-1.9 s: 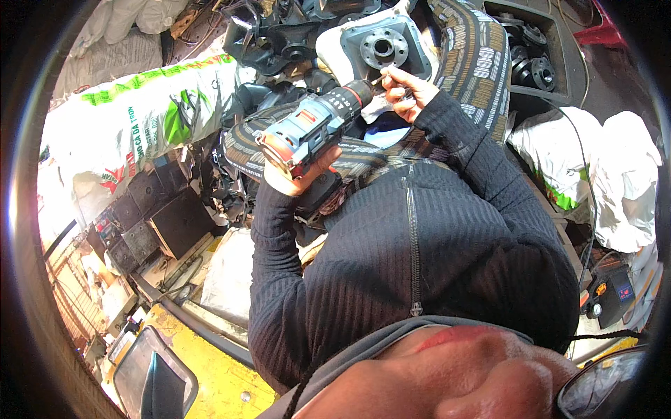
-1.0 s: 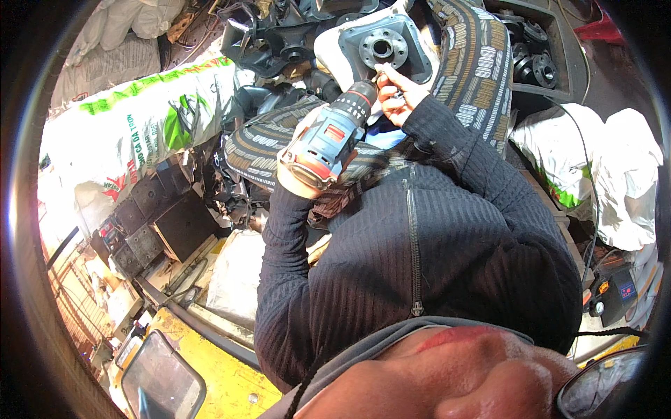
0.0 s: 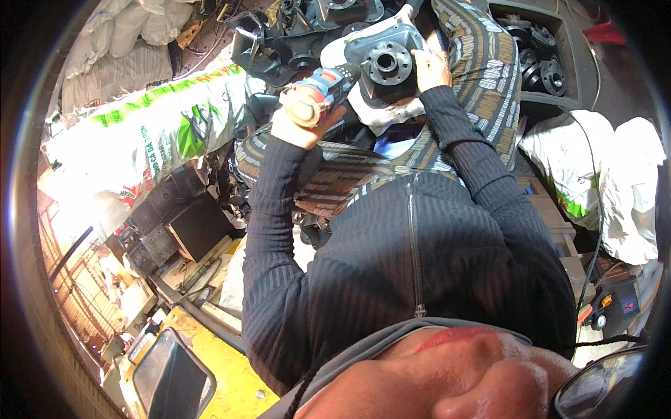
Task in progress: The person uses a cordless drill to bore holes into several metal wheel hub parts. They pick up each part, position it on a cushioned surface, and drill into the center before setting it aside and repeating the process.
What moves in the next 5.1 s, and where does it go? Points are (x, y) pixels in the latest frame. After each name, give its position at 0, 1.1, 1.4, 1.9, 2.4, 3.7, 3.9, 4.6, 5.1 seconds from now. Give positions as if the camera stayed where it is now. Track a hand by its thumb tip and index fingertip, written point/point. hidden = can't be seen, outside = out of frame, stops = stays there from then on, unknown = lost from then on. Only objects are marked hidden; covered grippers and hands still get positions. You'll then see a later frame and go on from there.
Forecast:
blue cordless drill: (318, 94) (316, 61) (324, 54) (331, 59) (324, 56) (362, 125) (345, 107) (360, 82) (362, 81)
left hand: (337, 112)/(320, 88) (336, 81)/(332, 49) (337, 77)/(336, 44) (338, 79)/(333, 58) (341, 83)/(336, 56) (369, 151)/(360, 101) (364, 138)/(345, 100) (357, 104)/(351, 83) (360, 103)/(353, 89)
right hand: (417, 52)/(416, 52) (390, 58)/(394, 64) (395, 62)/(401, 67) (399, 62)/(405, 69) (401, 56)/(406, 58) (419, 63)/(394, 73) (423, 79)/(403, 83) (390, 83)/(396, 94) (390, 81)/(397, 93)

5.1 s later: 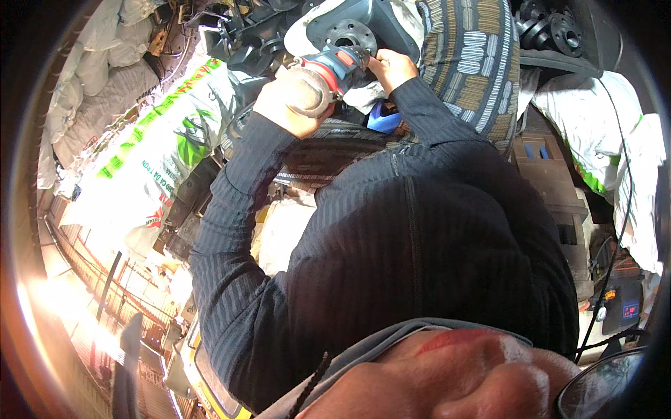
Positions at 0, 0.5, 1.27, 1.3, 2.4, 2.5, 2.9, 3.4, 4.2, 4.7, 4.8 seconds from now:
blue cordless drill: (325, 78) (321, 75) (297, 137) (298, 145) (336, 165) (334, 161) (316, 148) (294, 114) (309, 105) (289, 98) (285, 103)
handful of small silver screws: hidden hidden (406, 80) (406, 81) (380, 84) (380, 83) (372, 86) hidden hidden hidden hidden
left hand: (328, 105)/(318, 88) (328, 107)/(320, 86) (330, 159)/(316, 136) (331, 166)/(319, 144) (341, 178)/(328, 138) (345, 172)/(325, 135) (336, 162)/(319, 134) (317, 132)/(294, 108) (304, 118)/(301, 99) (311, 120)/(301, 103) (313, 130)/(300, 112)
right hand: (364, 58)/(376, 67) (362, 65)/(375, 68) (386, 56)/(375, 53) (388, 59)/(375, 57) (363, 55)/(356, 70) (362, 56)/(354, 71) (355, 60)/(345, 67) (383, 62)/(377, 59) (374, 55)/(373, 60) (377, 50)/(375, 52) (380, 49)/(375, 50)

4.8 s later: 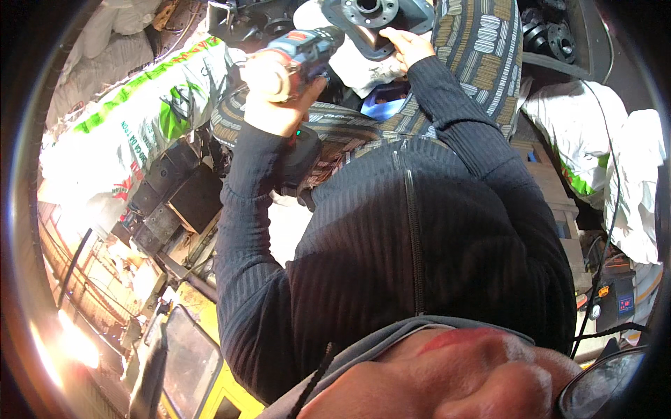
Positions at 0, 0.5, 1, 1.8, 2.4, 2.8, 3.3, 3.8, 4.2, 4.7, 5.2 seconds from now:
blue cordless drill: (290, 61) (285, 96) (317, 107) (329, 109) (326, 52) (338, 42) (334, 46) (330, 167) (322, 137) stops
black square horn with round flange: (371, 15) (363, 23) (359, 23) (359, 23) (363, 23) (362, 26) (362, 23) (361, 21) outside (255, 16) hidden
black square horn body: hidden hidden hidden hidden hidden hidden hidden hidden hidden (240, 84) (202, 45)
left hand: (314, 91)/(303, 74) (314, 119)/(291, 95) (342, 133)/(330, 99) (346, 134)/(329, 86) (334, 77)/(322, 55) (334, 74)/(328, 52) (338, 74)/(332, 51) (347, 173)/(329, 131) (246, 106)/(249, 100) (245, 90)/(240, 86) (232, 72)/(211, 54)
right hand: (389, 34)/(382, 36) (376, 27)/(379, 36) (404, 35)/(383, 25) (394, 34)/(375, 35) (370, 44)/(374, 53) (367, 48)/(375, 58) (368, 49)/(380, 57) (372, 19)/(389, 31) outside (256, 16)/(259, 12) outside

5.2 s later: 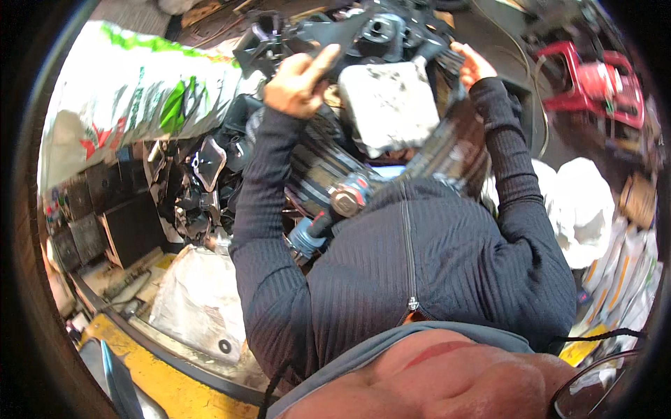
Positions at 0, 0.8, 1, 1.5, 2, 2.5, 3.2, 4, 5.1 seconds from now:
blue cordless drill: (335, 207) (335, 207) (335, 207) (335, 207) (335, 207) (342, 179) (331, 115) (366, 124) (342, 97)
black square horn body: (330, 40) (401, 99) (398, 100) (392, 96) (395, 102) (396, 94) (396, 94) (396, 94) (387, 102)
black round flange with holes: hidden hidden hidden (508, 129) (446, 81) (392, 98) (400, 94) (405, 91) (384, 102)
left hand: (318, 80)/(335, 52) (368, 114)/(370, 102) (367, 118)/(364, 101) (389, 102)/(385, 85) (372, 91)/(361, 81) (336, 196)/(324, 171) (350, 146)/(333, 107) (385, 154)/(380, 115) (362, 120)/(341, 94)
right hand: (463, 46)/(452, 44) (490, 123)/(503, 136) (487, 122)/(504, 138) (493, 127)/(502, 135) (454, 91)/(455, 83) (397, 107)/(400, 101) (428, 89)/(409, 81) (424, 92)/(402, 92) (402, 103)/(401, 106)

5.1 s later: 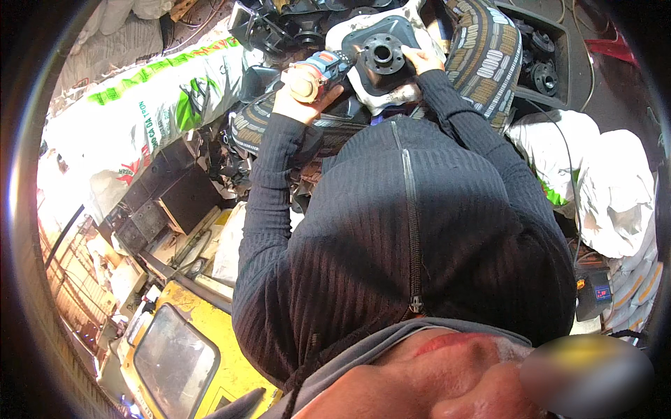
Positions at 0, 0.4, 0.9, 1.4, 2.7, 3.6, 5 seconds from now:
blue cordless drill: (317, 75) (317, 65) (321, 56) (325, 52) (330, 82) (335, 106) (371, 48)
black square horn body: (384, 54) (381, 53) (382, 52) (386, 51) (385, 56) (385, 56) (393, 43)
handful of small silver screws: hidden hidden hidden hidden (422, 65) (420, 89) hidden
left hand: (339, 96)/(318, 71) (341, 86)/(325, 57) (342, 71)/(329, 56) (342, 74)/(336, 43) (352, 102)/(341, 69) (360, 130)/(352, 99) (376, 74)/(369, 47)
right hand: (402, 52)/(405, 53) (387, 48)/(393, 52) (382, 46)/(389, 53) (381, 46)/(389, 51) (419, 44)/(400, 47) (409, 72)/(396, 71) (385, 68)/(393, 78)

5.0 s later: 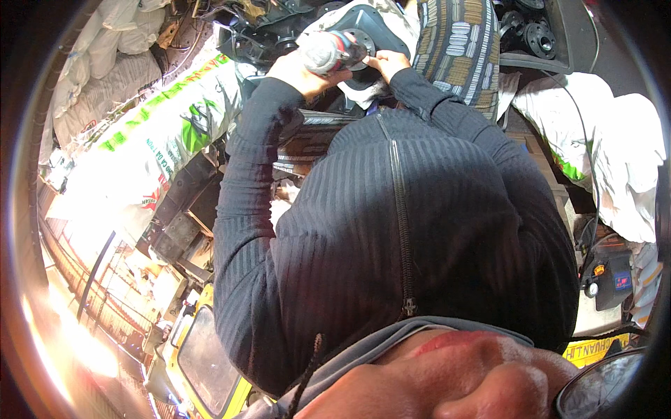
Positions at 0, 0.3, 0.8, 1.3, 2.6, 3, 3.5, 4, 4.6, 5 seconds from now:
blue cordless drill: (330, 52) (324, 50) (334, 74) (332, 63) (298, 133) (304, 125) (311, 118) (314, 89) (320, 90) (315, 86)
black square horn body: (364, 34) (364, 35) (358, 36) (358, 32) (350, 43) (350, 43) (350, 43) (356, 42) stops
left hand: (342, 77)/(331, 50) (336, 76)/(328, 49) (340, 94)/(321, 72) (349, 85)/(337, 61) (326, 151)/(315, 125) (326, 146)/(308, 118) (328, 139)/(315, 112) (330, 108)/(318, 86) (333, 101)/(306, 82) (332, 106)/(321, 80)
right hand: (364, 60)/(375, 68) (361, 61)/(371, 68) (363, 65)/(370, 68) (359, 63)/(370, 63) (367, 64)/(358, 69) (360, 62)/(358, 66) (362, 64)/(362, 72) (369, 53)/(375, 58) (367, 58)/(374, 67) (368, 51)/(376, 56)

